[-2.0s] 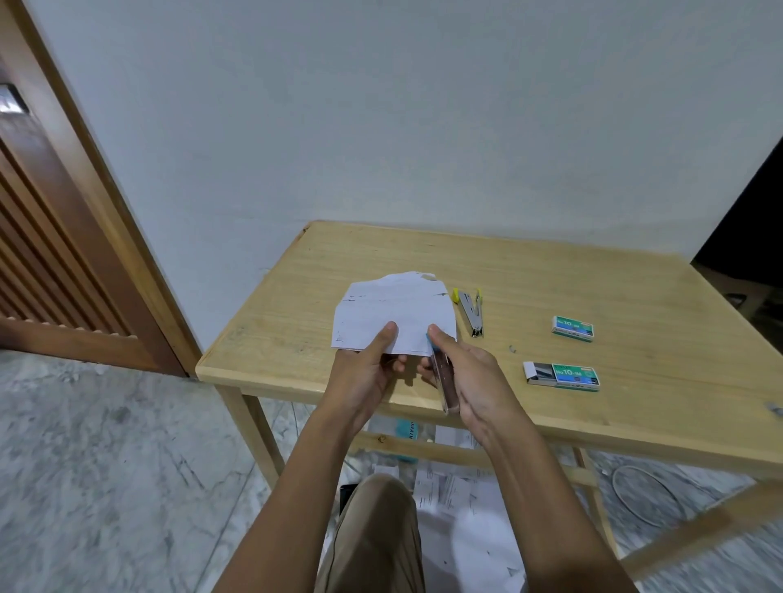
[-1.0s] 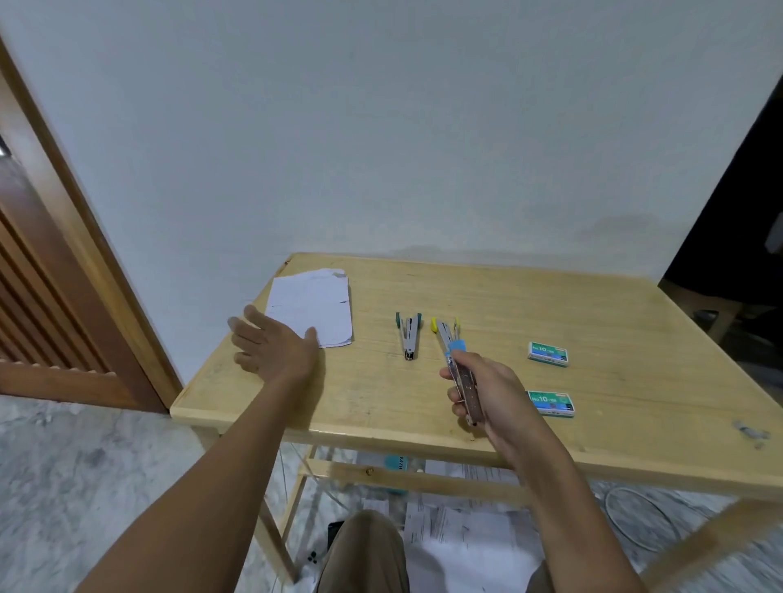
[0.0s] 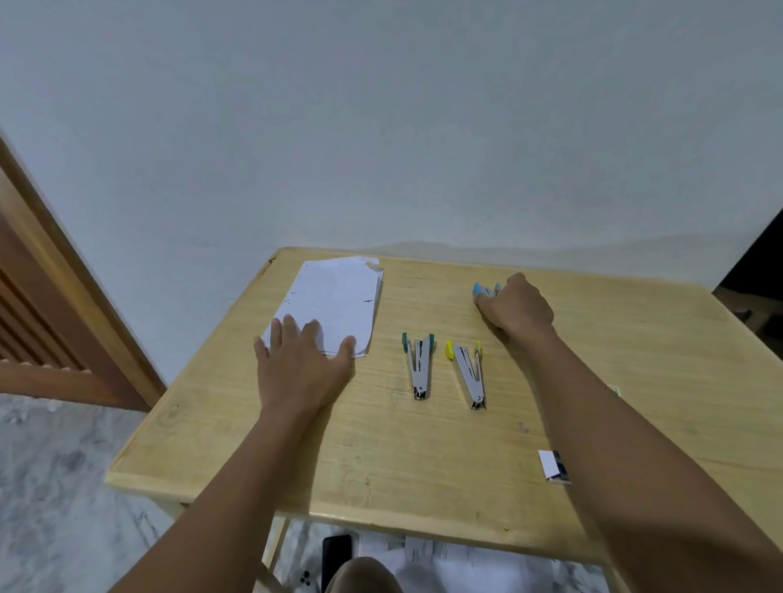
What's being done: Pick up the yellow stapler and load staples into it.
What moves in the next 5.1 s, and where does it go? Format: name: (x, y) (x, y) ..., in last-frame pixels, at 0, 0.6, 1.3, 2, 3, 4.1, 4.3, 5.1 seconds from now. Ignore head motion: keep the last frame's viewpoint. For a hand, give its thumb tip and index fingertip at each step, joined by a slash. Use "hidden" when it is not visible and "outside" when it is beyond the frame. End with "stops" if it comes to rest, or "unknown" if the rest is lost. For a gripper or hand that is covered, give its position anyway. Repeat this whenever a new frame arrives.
yellow stapler: (469, 373) (469, 373) (471, 369) (506, 559) (606, 552) (496, 572) (488, 568) (462, 542)
left hand: (347, 338)/(318, 330) (343, 333)/(320, 331) (357, 333)/(342, 315) (524, 430)/(498, 473) (482, 525)/(491, 526) (496, 425)/(503, 500) (485, 421)/(518, 458) (450, 400)/(471, 448)
right hand: (479, 295)/(505, 292) (480, 301)/(486, 291) (486, 345)/(487, 364) (492, 459)/(468, 443) (640, 432)/(616, 412) (501, 423)/(493, 387) (491, 423)/(485, 400) (491, 442)/(480, 402)

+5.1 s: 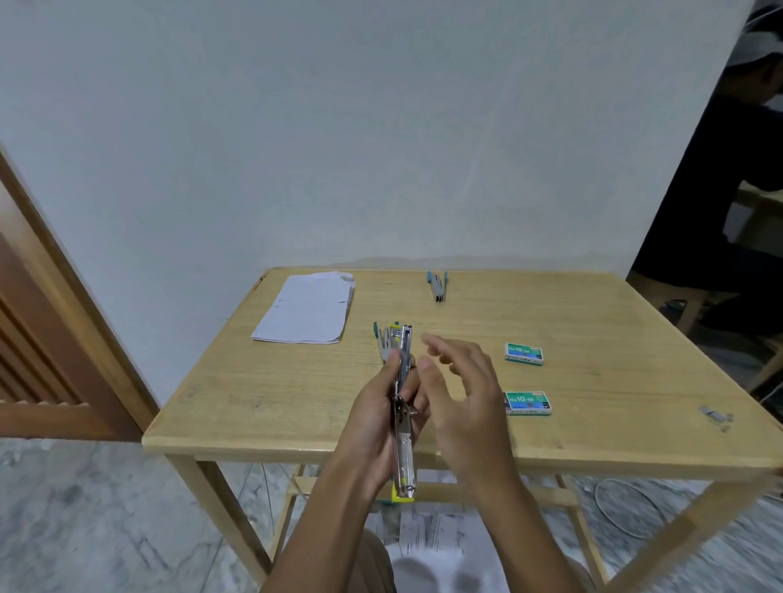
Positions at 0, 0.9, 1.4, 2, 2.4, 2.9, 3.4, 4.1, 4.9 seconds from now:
yellow stapler: (403, 412) (405, 418) (411, 421) (413, 409) (430, 381) (399, 401) (415, 398) stops
open staple box: (526, 402) (526, 402) (526, 402) (526, 402) (526, 402) (526, 402) (526, 402) (498, 403) (504, 397)
left hand: (401, 346)/(415, 374) (405, 358)/(413, 392) (414, 359)/(423, 391) (422, 362)/(420, 383) (438, 370)/(431, 387) (413, 348)/(421, 363) (432, 351)/(438, 367) stops
right hand: (421, 357)/(416, 337) (424, 358)/(404, 359) (452, 366)/(422, 361) (437, 381)/(424, 366) (439, 382)/(416, 362) (497, 341)/(480, 327) (479, 342)/(465, 341) (491, 387)/(494, 396) (498, 371)/(500, 379)

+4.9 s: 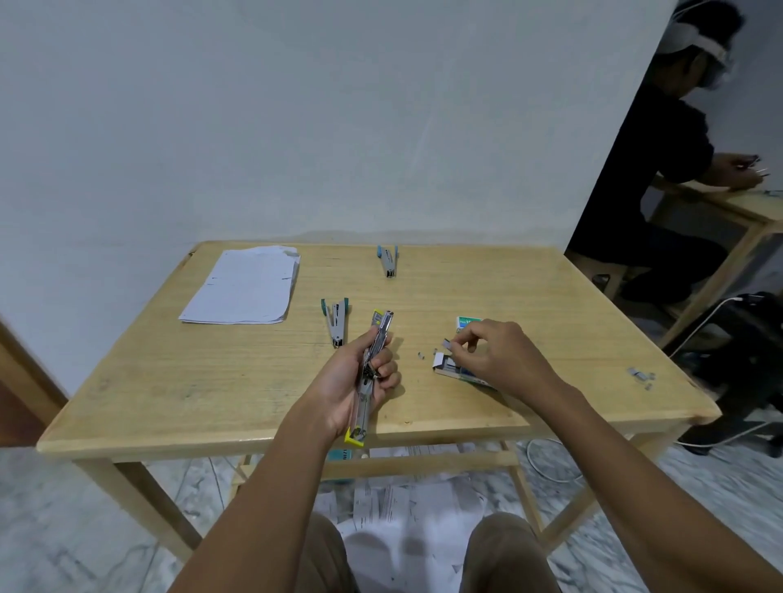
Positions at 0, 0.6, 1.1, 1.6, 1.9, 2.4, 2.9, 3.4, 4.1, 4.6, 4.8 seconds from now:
yellow stapler: (368, 378) (368, 379) (371, 377) (369, 377) (370, 378) (369, 378) (369, 378) (368, 376) (370, 377) (370, 372) (373, 353)
open staple box: (459, 369) (478, 367) stops
small strip of staples: (448, 344) (406, 332) (390, 333) (386, 334) (384, 334) hidden hidden hidden hidden hidden hidden
left hand: (382, 328)/(389, 340) (387, 328)/(395, 343) (388, 328)/(401, 344) (387, 329)/(398, 341) (386, 327)/(400, 341) (383, 330)/(395, 345) (380, 331)/(397, 343) (375, 329)/(397, 344) (378, 330)/(402, 343) (366, 332)/(390, 350) (371, 331)/(396, 343)
right hand: (451, 344)/(452, 352) (413, 326)/(399, 323) (397, 333)/(387, 330) (387, 332)/(384, 323) (385, 336)/(383, 331) (391, 341)/(385, 346) (386, 332)/(382, 330) (381, 359)/(377, 352) (383, 335)/(378, 336) (361, 453)/(354, 406) (384, 387)/(382, 364)

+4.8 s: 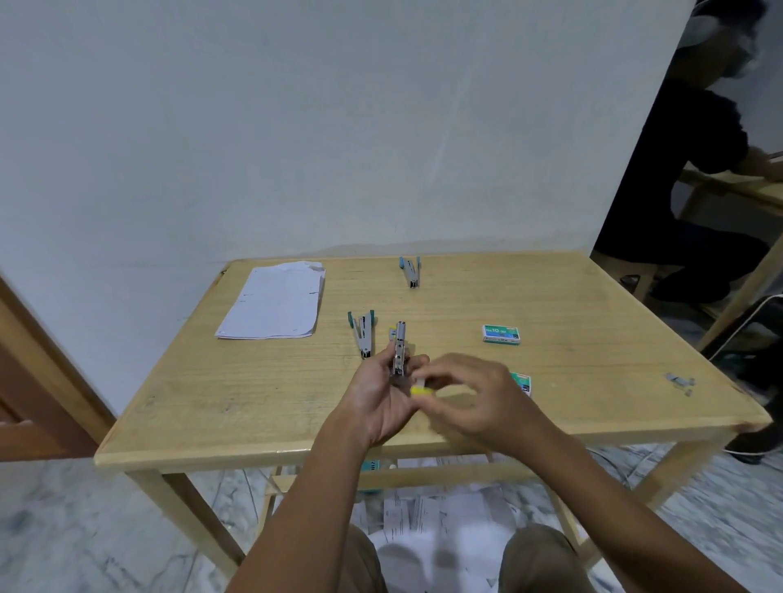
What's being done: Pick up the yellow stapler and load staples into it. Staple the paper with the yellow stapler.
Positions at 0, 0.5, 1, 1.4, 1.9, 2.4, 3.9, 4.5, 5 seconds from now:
white paper stack: (274, 301) (274, 301) (274, 301) (274, 301) (282, 296) (275, 265) (343, 290) (323, 313) (296, 315)
yellow stapler: (401, 364) (421, 348) (419, 352) (444, 319) (428, 312) (418, 309) (439, 330) (411, 344) (362, 370)
left hand: (398, 343)/(424, 354) (420, 340)/(444, 351) (421, 341)/(451, 353) (370, 311)/(388, 326) (284, 318)/(238, 317) (241, 285)/(253, 278) (272, 279)/(305, 290) (340, 341)/(350, 335) (323, 336)/(327, 329)
right hand: (414, 398)/(411, 376) (430, 312)/(415, 336) (424, 314)/(416, 334) (440, 275)/(432, 293) (426, 254)/(396, 292) (376, 288)/(383, 310) (391, 309)/(391, 324) (375, 326)/(382, 342) (325, 374)/(336, 352)

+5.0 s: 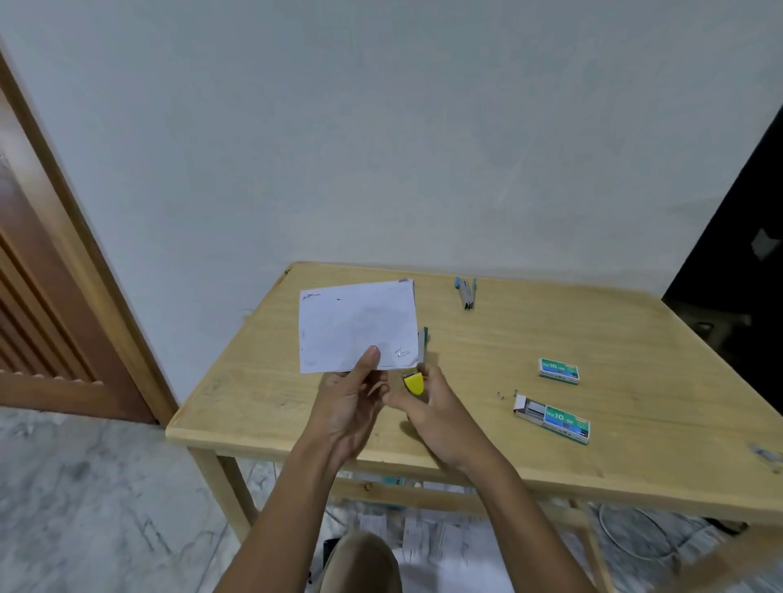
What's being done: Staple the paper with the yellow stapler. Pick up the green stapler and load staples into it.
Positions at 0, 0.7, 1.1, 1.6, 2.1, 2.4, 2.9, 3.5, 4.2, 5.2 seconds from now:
white paper stack: (358, 325) (365, 329) (369, 328) (375, 330) (377, 336) (372, 335) (329, 322) (321, 317) stops
yellow stapler: (416, 389) (416, 402) (417, 403) (421, 405) (439, 398) (452, 402) (486, 381) (435, 309) (431, 304) (435, 290)
green stapler: (423, 344) (423, 344) (423, 344) (423, 344) (423, 344) (423, 344) (423, 344) (423, 344) (423, 344) (408, 350)
left hand: (382, 350)/(384, 342) (392, 358)/(384, 367) (389, 354)/(392, 361) (387, 353)/(393, 362) (385, 351)/(390, 361) (382, 352)/(388, 353) (330, 333)/(288, 329) (345, 336)/(321, 328) (345, 335)/(321, 325) (345, 334)/(322, 333)
right hand: (381, 388)/(392, 366) (398, 353)/(389, 356) (394, 353)/(387, 361) (399, 355)/(392, 359) (431, 336)/(408, 365) (443, 340)/(427, 385) (478, 343)/(458, 368) (428, 306)/(450, 315) (437, 317)/(438, 315) (420, 326)/(424, 340)

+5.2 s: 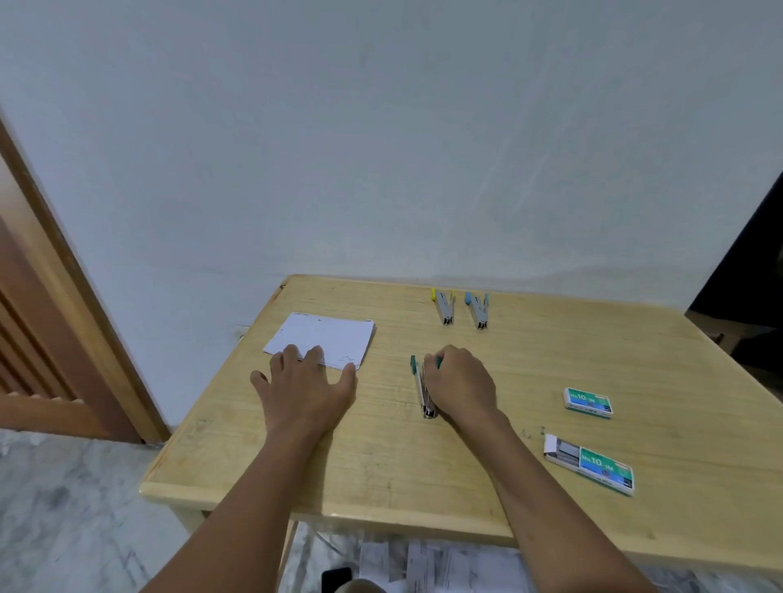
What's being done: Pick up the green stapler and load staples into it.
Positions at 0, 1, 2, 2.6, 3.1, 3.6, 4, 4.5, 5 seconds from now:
green stapler: (425, 386) (437, 408) (455, 419) (380, 443) (397, 459) (395, 458) (393, 454) (478, 413) (441, 450)
left hand: (349, 362)/(323, 358) (421, 388)/(429, 386) (411, 383)/(426, 383) (352, 379)/(381, 391) (397, 384)/(410, 427) (390, 383)/(417, 406) (385, 378)/(408, 399) (472, 404)/(457, 429) (450, 373)/(466, 403)
right hand: (432, 351)/(436, 365) (434, 401)/(440, 407) (480, 389)/(464, 388) (419, 445)/(418, 437) (404, 387)/(394, 364) (410, 415)/(402, 407) (413, 450)/(408, 450) (456, 417)/(438, 408) (526, 407)/(537, 380)

